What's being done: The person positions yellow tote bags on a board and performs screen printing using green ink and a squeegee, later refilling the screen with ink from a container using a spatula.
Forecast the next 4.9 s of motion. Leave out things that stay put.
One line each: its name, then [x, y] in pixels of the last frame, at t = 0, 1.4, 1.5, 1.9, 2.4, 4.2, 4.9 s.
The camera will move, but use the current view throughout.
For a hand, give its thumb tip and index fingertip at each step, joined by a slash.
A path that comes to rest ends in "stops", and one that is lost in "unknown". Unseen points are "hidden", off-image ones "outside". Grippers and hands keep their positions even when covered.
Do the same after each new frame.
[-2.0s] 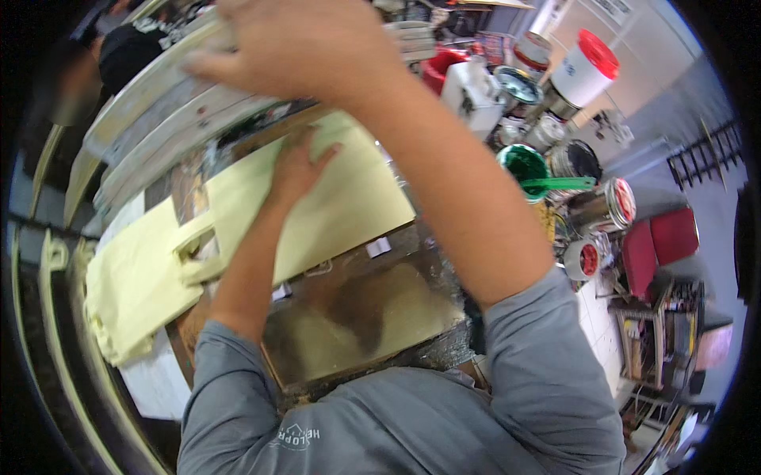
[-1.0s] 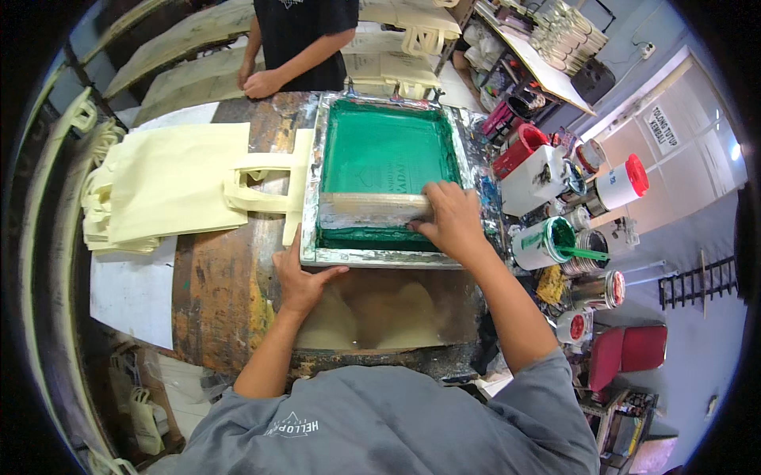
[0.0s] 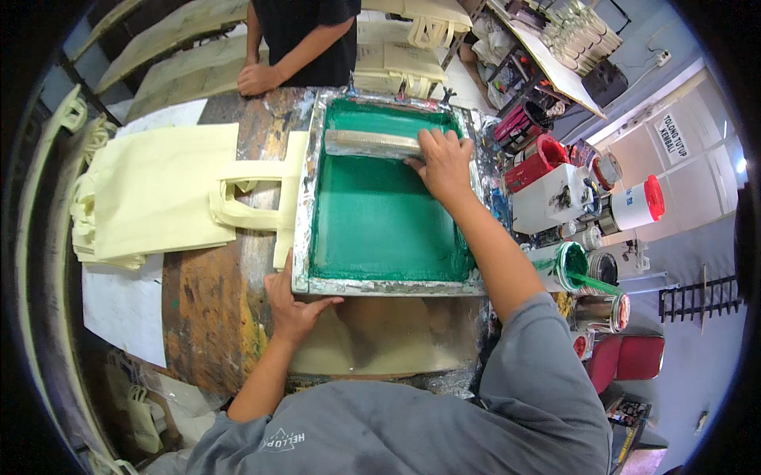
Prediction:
screen printing frame with green mesh: [390, 196] [398, 214] [398, 214] [398, 214] [382, 209] [428, 97] [397, 193]
wooden squeegee: [386, 145] [390, 147] [391, 158] [389, 235] [383, 274] [439, 52] [401, 140]
yellow tote bag: hidden hidden hidden hidden hidden [389, 206] [293, 222]
left hand: [339, 303]/[290, 251] [392, 155]/[350, 138] [391, 166]/[348, 150] [389, 246]/[347, 227] [323, 299]/[289, 256] [422, 300]/[415, 240] [320, 204]/[279, 154]
right hand: [411, 165]/[421, 143] [410, 165]/[419, 140] [409, 176]/[421, 151] [415, 248]/[424, 225] [403, 291]/[425, 268] [466, 26]/[512, 76] [435, 163]/[480, 140]

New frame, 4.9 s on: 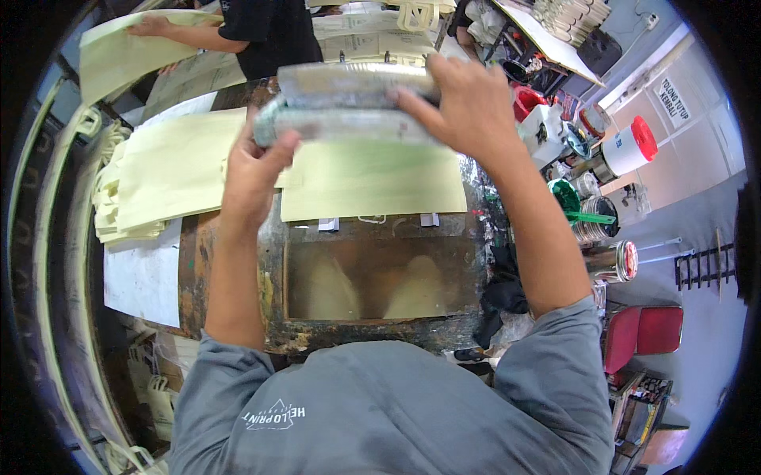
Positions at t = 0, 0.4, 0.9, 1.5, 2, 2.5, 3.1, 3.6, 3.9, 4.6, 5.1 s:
screen printing frame with green mesh: [369, 126] [378, 141] [377, 160] [379, 149] [379, 149] [379, 149] [379, 149] [366, 113] [371, 85] [381, 54] [369, 56]
wooden squeegee: [369, 85] [378, 176] [375, 148] [373, 85] [378, 105] [381, 194] [374, 212] [371, 64] [374, 37] [368, 26] [356, 25]
yellow tote bag: [371, 178] [371, 178] [371, 178] [371, 178] [371, 178] [371, 178] [371, 178] [371, 178] [370, 148] [181, 21] [181, 21]
left hand: [310, 146]/[278, 116] [338, 240]/[296, 201] [340, 252]/[295, 207] [371, 106]/[344, 66] [382, 109]/[347, 102] [382, 197]/[345, 187] [323, 250]/[294, 215] [313, 190]/[267, 175] [287, 181]/[274, 182] [369, 214]/[358, 165] [428, 253]/[419, 198]
right hand: [397, 98]/[437, 80] [413, 201]/[424, 168] [407, 161]/[411, 139] [402, 99]/[402, 76] [400, 120]/[406, 98] [408, 204]/[414, 180] [409, 222]/[404, 200] [390, 73]/[429, 55] [390, 36]/[434, 28] outside/[436, 19] outside/[435, 15]

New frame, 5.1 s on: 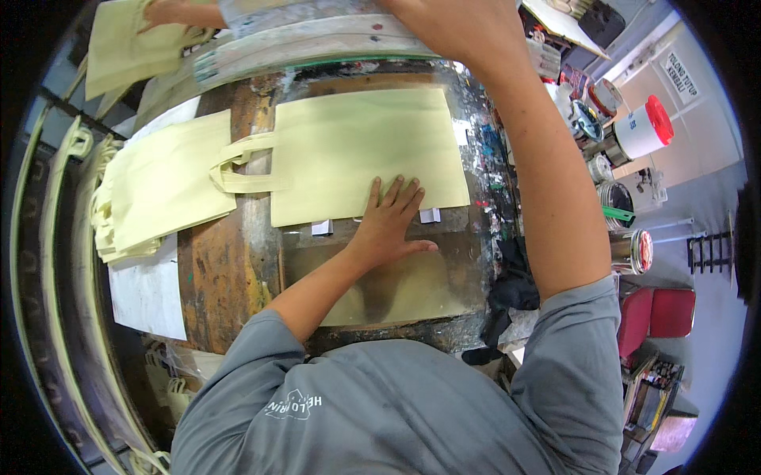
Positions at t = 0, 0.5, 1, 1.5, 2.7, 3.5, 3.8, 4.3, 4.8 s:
screen printing frame with green mesh: [345, 42] [372, 114] [374, 134] [375, 147] [372, 142] [372, 142] [372, 142] [367, 133] [347, 76]
wooden squeegee: [321, 9] [371, 145] [376, 190] [372, 135] [365, 70] [377, 194] [369, 210] [364, 202] [343, 26]
yellow tote bag: [366, 154] [248, 152] [248, 152] [248, 152] [248, 152] [248, 152] [248, 152] [248, 152] [368, 144]
left hand: [432, 248]/[419, 188] [329, 214]/[284, 172] [346, 246]/[289, 200] [345, 251]/[288, 204] [367, 76]/[332, 72] [371, 200]/[333, 188] [352, 244]/[315, 199] [314, 240]/[278, 208] [307, 197]/[270, 192]
right hand: outside [407, 163]/[413, 121] [417, 207]/[419, 175] [405, 146]/[407, 124] [388, 86]/[394, 62] [405, 204]/[406, 176] [413, 215]/[402, 194] [408, 214]/[400, 180] [367, 24]/[411, 4]

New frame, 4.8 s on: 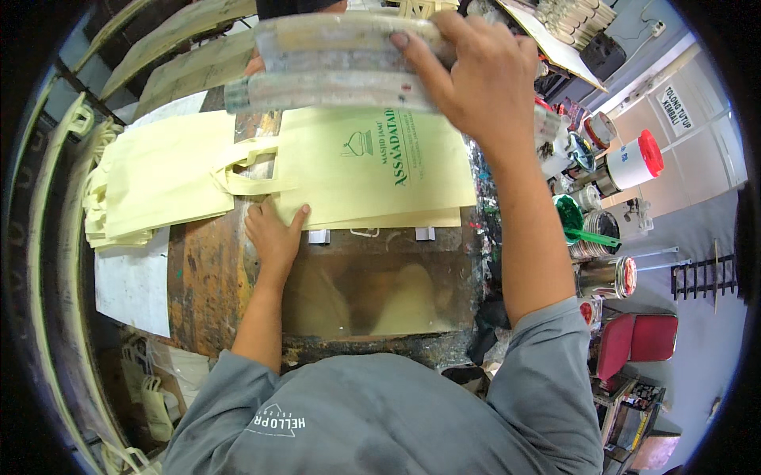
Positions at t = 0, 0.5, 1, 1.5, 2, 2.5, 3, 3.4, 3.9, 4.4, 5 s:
screen printing frame with green mesh: [363, 91] [370, 79] [378, 59] [378, 56] [369, 132] [376, 153] [376, 162] stops
wooden squeegee: [371, 43] [375, 29] [381, 8] [358, 22] [372, 158] [370, 206] [370, 139] [372, 85] [376, 106] [374, 212] [371, 223]
yellow tote bag: [371, 160] [356, 163] [214, 151] [205, 101] [205, 101] hidden hidden hidden hidden hidden hidden
yellow tote bag: hidden hidden [381, 164] [380, 169] [275, 155] stops
left hand: [304, 207]/[267, 198] [261, 169]/[249, 163] [158, 157]/[138, 154] [419, 271]/[406, 214] [321, 224]/[288, 181] [335, 257]/[289, 210] [333, 262]/[287, 215] [323, 220]/[278, 165] [372, 113]/[338, 102] [370, 219]/[332, 208] [308, 260]/[281, 228]
right hand: [395, 45]/[436, 31] [403, 16]/[451, 33] outside/[449, 16] outside/[444, 23] [415, 182]/[418, 142] [412, 227]/[413, 192] [403, 155]/[405, 133] [401, 102]/[398, 72] [400, 121]/[400, 96] [404, 220]/[406, 197] [391, 238]/[396, 213]

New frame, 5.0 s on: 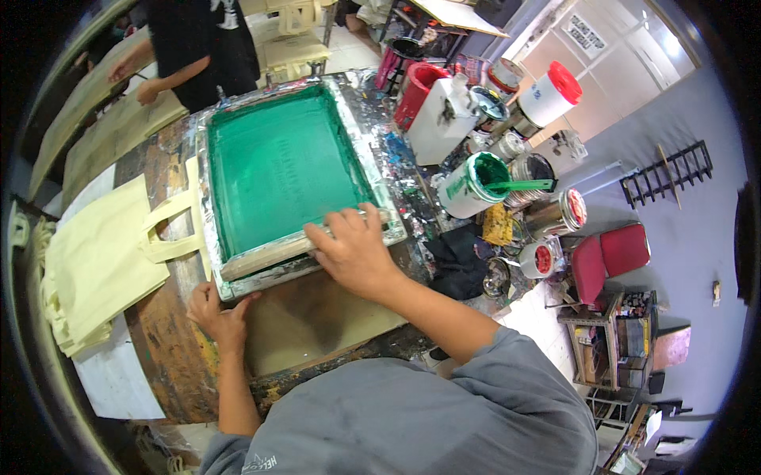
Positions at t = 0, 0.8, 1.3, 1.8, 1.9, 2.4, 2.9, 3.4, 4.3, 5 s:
screen printing frame with green mesh: [291, 178] [240, 99] [243, 88] [242, 105] [234, 106] [241, 94] [247, 83] [231, 89] [267, 177] [280, 185]
wooden squeegee: [291, 246] [220, 54] [221, 43] [227, 60] [220, 62] [228, 49] [233, 41] [217, 57] [315, 207] [275, 138]
yellow tote bag: [196, 214] [266, 170] [258, 171] [263, 172] [254, 169] [160, 211] [44, 163] [44, 163] [44, 163] hidden
yellow tote bag: hidden [297, 236] [297, 236] [297, 236] [297, 236] [297, 236] [297, 236] [273, 196] [202, 218] [202, 218]
left hand: [253, 299]/[217, 277] [216, 245]/[193, 243] [184, 213]/[175, 203] [234, 248]/[235, 233] [226, 242]/[230, 229] [95, 249]/[95, 241] [233, 271]/[214, 226] [359, 273]/[328, 224] [286, 278]/[221, 247] [279, 295]/[216, 262]
right hand: [316, 253]/[311, 228] [242, 41]/[302, 35] [242, 30]/[298, 10] [245, 50]/[298, 32] [238, 51]/[289, 31] [243, 39]/[291, 25] [243, 33]/[292, 12] [237, 29]/[298, 26] [360, 214]/[348, 180] [307, 139]/[301, 115]

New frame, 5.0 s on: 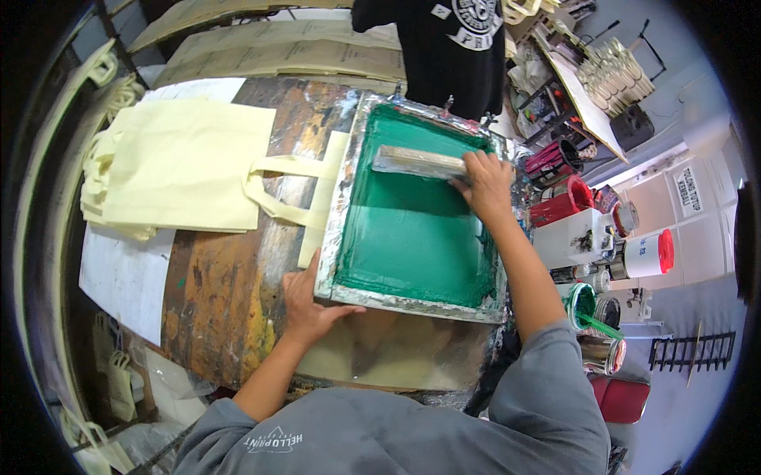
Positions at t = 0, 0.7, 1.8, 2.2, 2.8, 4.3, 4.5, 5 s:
screen printing frame with green mesh: [416, 214] [426, 216] [426, 216] [426, 216] [427, 213] [455, 101] [458, 104] [449, 117]
wooden squeegee: [428, 164] [428, 126] [431, 163] [411, 272] [405, 288] [503, 51] [503, 64] [492, 77]
yellow tote bag: [323, 196] [323, 196] [323, 196] [323, 196] [323, 196] [230, 145] [199, 151] [183, 55]
left hand: [362, 312]/[319, 248] [420, 178]/[396, 107] [432, 165]/[396, 148] [413, 280]/[379, 262] [334, 306]/[310, 265] [129, 157]/[136, 148] [126, 179]/[123, 144] [249, 222]/[246, 219]
right hand: [455, 184]/[464, 161] [452, 148]/[454, 119] [444, 182]/[456, 159] [433, 287]/[442, 266] [433, 306]/[430, 281] [559, 85]/[578, 80] [555, 94]/[574, 91] [544, 110]/[570, 104]

